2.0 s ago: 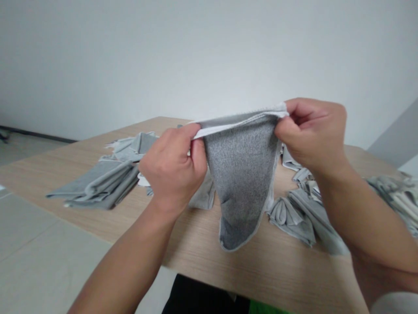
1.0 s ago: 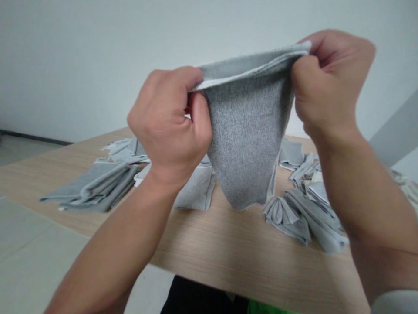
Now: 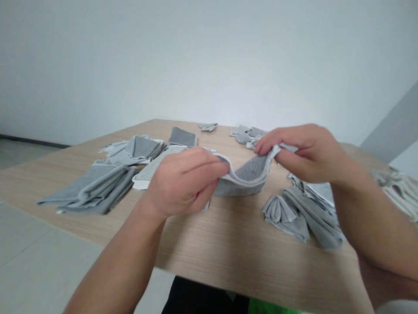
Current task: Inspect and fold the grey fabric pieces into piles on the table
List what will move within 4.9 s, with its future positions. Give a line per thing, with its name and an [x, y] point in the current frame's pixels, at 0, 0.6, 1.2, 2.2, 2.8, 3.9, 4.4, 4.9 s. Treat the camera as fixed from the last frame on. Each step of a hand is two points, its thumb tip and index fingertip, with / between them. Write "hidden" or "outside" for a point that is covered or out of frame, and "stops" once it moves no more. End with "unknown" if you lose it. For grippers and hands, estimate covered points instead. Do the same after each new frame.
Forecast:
dark grey fabric piece with white hem: [243, 179] [245, 223] [242, 219] [239, 213] [242, 214] [239, 218] [240, 218] [242, 225]
left hand: [214, 176]/[232, 175] [216, 237]/[231, 235] [233, 193]/[232, 190] [227, 200]/[229, 198] [220, 238]/[228, 232] [220, 198]/[224, 199] [222, 200]/[228, 195] [222, 223]/[227, 215]
right hand: [276, 152]/[262, 157] [286, 238]/[276, 242] [261, 197]/[261, 204] [246, 226]/[245, 220] [260, 243]/[251, 233] [257, 205]/[255, 206] [250, 203]/[250, 200] [237, 217]/[243, 211]

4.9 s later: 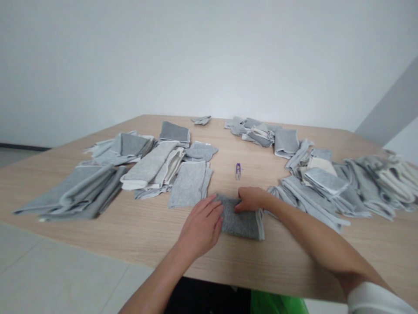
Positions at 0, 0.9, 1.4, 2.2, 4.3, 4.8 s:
dark grey fabric piece with white hem: [240, 219] [236, 203] [227, 203] [191, 181] stops
grey fabric piece with stitched edge: [285, 142] [285, 142] [285, 142] [285, 142] [284, 136] [276, 129]
left hand: [220, 219]/[225, 210] [209, 231]/[210, 216] stops
right hand: [235, 211]/[242, 204] [240, 198]/[239, 194] [234, 204]/[240, 203] [196, 176]/[198, 181] [272, 150]/[276, 149] [289, 119]/[289, 121]

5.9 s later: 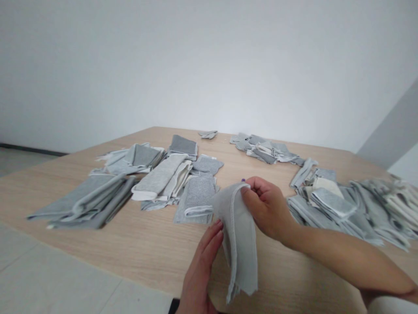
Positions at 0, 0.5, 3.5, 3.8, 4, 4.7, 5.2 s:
grey fabric piece with stitched edge: [238, 234] [261, 221] hidden [241, 235] [240, 239] [251, 247] [257, 251]
left hand: [239, 290]/[220, 234] [229, 259]/[218, 226] unknown

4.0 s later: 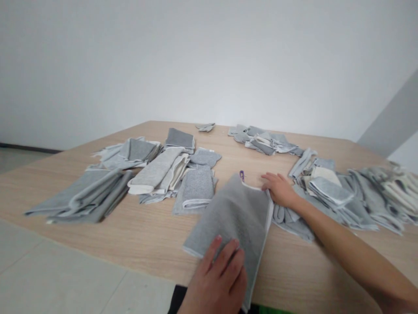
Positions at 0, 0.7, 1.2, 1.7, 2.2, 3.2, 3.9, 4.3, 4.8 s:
grey fabric piece with stitched edge: [234, 229] [242, 239] [244, 244] [239, 243] [242, 245] [237, 258] [244, 260] stops
left hand: [242, 277]/[246, 275] [249, 287]/[254, 273] [204, 282]/[220, 271] unknown
right hand: [272, 190]/[263, 192] [226, 253]/[219, 225] [230, 260]/[217, 236] [266, 294]/[227, 271] [274, 288]/[259, 262] unknown

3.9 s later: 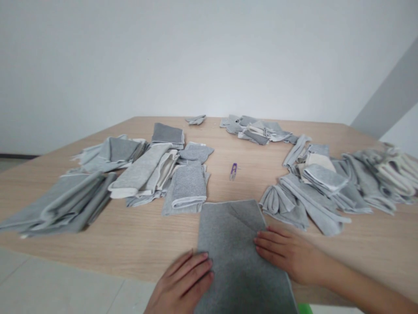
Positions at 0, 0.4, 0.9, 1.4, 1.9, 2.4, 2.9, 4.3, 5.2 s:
grey fabric piece with stitched edge: [238, 257] [239, 258] [239, 259] [237, 259] [238, 259] [237, 261] [234, 252] [231, 236] [231, 235]
left hand: [193, 298]/[215, 279] [199, 289]/[215, 274] [191, 288]/[214, 274] [198, 291]/[208, 269] [197, 299]/[213, 284] [201, 301]/[210, 278] [206, 266]/[206, 272] [194, 236]/[193, 253] [200, 227]/[194, 247]
right hand: [273, 266]/[254, 254] [286, 294]/[258, 269] [297, 297]/[258, 273] [282, 297]/[260, 274] [284, 296]/[261, 278] [284, 297]/[259, 278] unknown

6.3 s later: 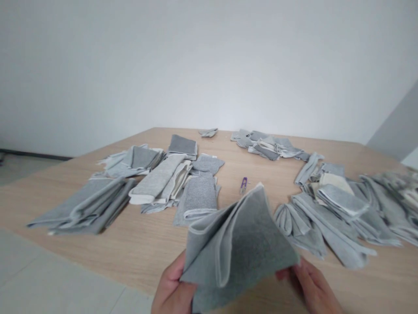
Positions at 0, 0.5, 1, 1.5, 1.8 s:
grey fabric piece with stitched edge: [242, 247] [264, 254] [231, 232] [199, 201] [193, 199]
left hand: [207, 264]/[209, 245] [232, 288]/[236, 261] [192, 238]/[187, 232] [203, 225]/[200, 226] [196, 220]/[191, 223]

